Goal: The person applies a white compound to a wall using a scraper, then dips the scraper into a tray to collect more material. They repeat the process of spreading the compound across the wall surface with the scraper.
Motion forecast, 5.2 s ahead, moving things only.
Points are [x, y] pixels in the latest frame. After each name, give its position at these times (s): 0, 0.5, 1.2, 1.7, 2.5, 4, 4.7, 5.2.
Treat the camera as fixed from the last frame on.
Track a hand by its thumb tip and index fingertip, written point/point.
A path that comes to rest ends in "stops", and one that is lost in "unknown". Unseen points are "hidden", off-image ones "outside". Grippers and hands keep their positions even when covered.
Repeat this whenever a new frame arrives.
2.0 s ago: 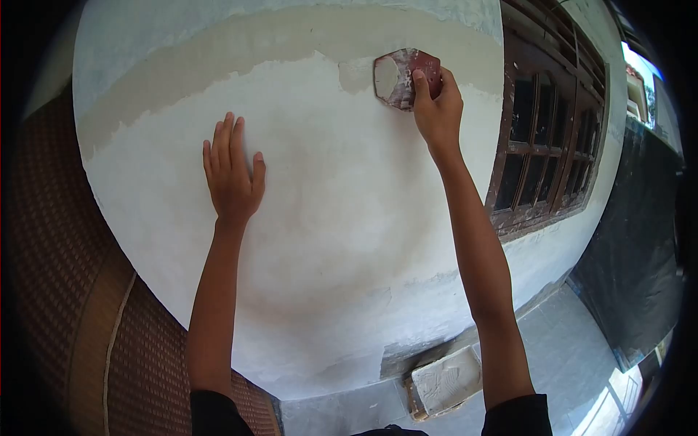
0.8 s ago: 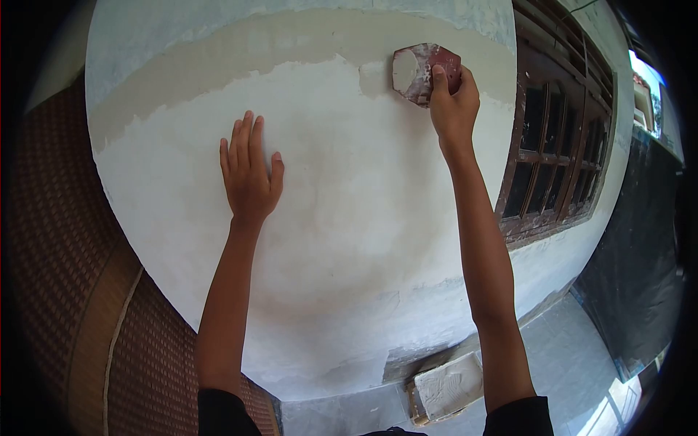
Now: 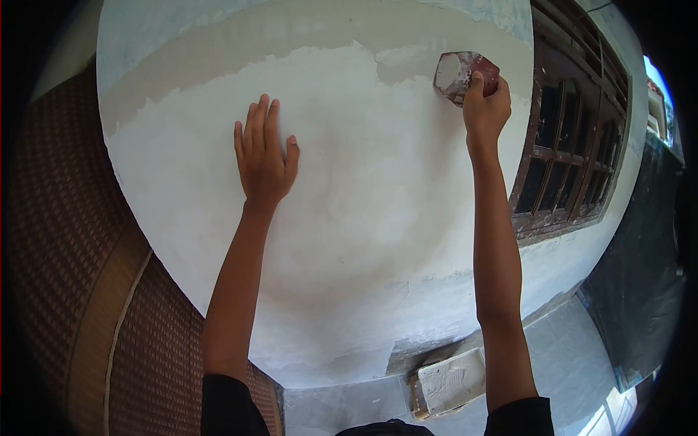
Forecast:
red plastic scraper: [465, 77] [472, 81] [450, 77] [457, 78] [411, 69] [460, 71] [439, 60] [425, 64]
right hand: [476, 73]/[479, 74] [484, 75]/[490, 77] [461, 74]/[467, 72] [467, 73]/[472, 74] [421, 62]/[429, 59] [472, 69]/[477, 69] [452, 55]/[456, 54] [437, 60]/[445, 58]

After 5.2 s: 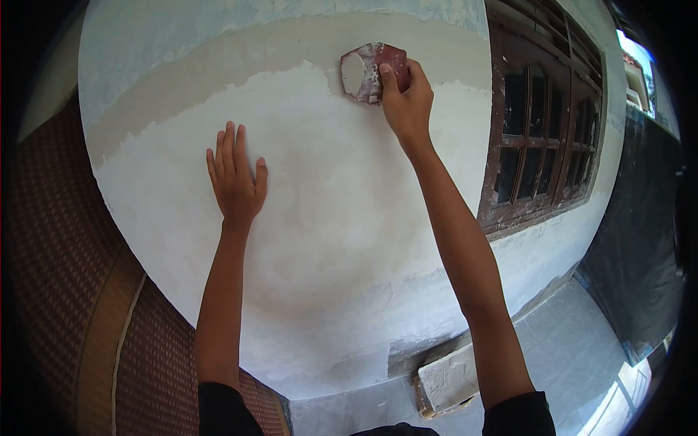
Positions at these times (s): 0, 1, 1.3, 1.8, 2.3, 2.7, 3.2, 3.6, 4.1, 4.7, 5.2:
red plastic scraper: [373, 72] [439, 68] [430, 72] [377, 66] [474, 149] [489, 263] [490, 362] [482, 384] [466, 384] stops
right hand: [383, 66]/[393, 62] [450, 63]/[452, 64] [440, 68]/[445, 68] [386, 61]/[396, 56] [487, 147]/[482, 145] [501, 259]/[497, 254] [497, 359]/[495, 356] [489, 382]/[488, 378] [469, 381]/[466, 380] [467, 385]/[462, 384] [466, 385]/[462, 385]

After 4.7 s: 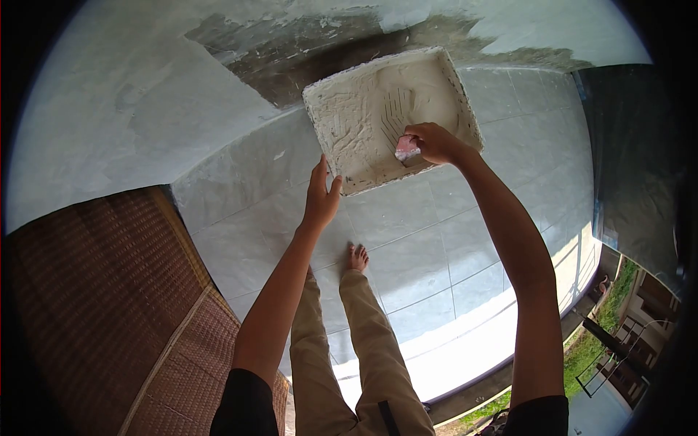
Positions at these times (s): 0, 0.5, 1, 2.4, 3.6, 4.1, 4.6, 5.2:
red plastic scraper: [408, 149] [406, 147] [408, 147] [435, 138] hidden hidden hidden hidden
right hand: [417, 142]/[406, 138] [414, 141]/[405, 139] [412, 140]/[403, 138] [432, 125]/[417, 126] unknown

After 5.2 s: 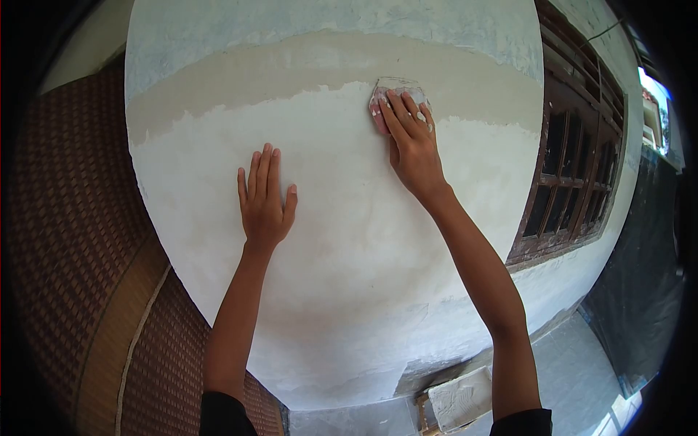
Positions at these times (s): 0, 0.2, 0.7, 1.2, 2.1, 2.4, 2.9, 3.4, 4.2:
red plastic scraper: [397, 107] [395, 109] [395, 120] [400, 99] [397, 101] [402, 132] [395, 139] [398, 140] [407, 110]
right hand: [396, 128]/[383, 104] [393, 126]/[381, 104] [401, 140]/[384, 123] [412, 120]/[392, 93] [407, 124]/[385, 97] [412, 154]/[390, 128] [406, 161]/[383, 137] [407, 163]/[385, 139] [416, 134]/[398, 105]

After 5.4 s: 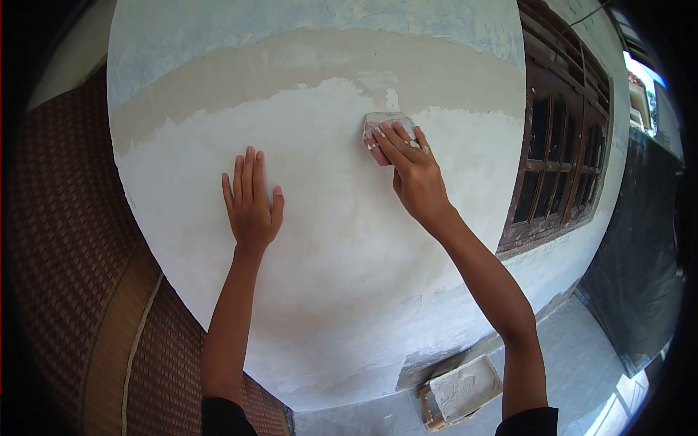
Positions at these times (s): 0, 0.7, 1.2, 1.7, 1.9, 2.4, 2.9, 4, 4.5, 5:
red plastic scraper: [387, 135] [381, 96] [422, 195] [461, 377] [464, 393] [485, 408] [486, 398] [476, 399] [470, 400] [468, 402]
right hand: [400, 156]/[375, 130] [396, 114]/[372, 88] [439, 210]/[429, 186] [463, 378]/[465, 373] [467, 395]/[468, 391] [485, 410]/[487, 408] [486, 399]/[489, 395] [480, 397]/[479, 396] [476, 399]/[470, 398] [470, 400]/[460, 400]

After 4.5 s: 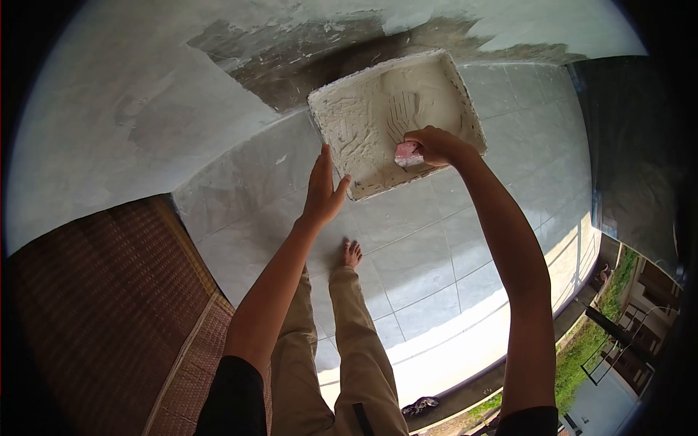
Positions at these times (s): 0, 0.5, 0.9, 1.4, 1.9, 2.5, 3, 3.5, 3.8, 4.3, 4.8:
red plastic scraper: [409, 154] [403, 157] [405, 158] [427, 147] [415, 152] [426, 142] [470, 125] hidden hidden hidden hidden
right hand: [421, 153]/[408, 147] [409, 153]/[386, 147] [406, 154]/[382, 148] [428, 144]/[406, 136] [414, 150]/[394, 145] [426, 139]/[414, 120] [480, 123]/[464, 100] unknown

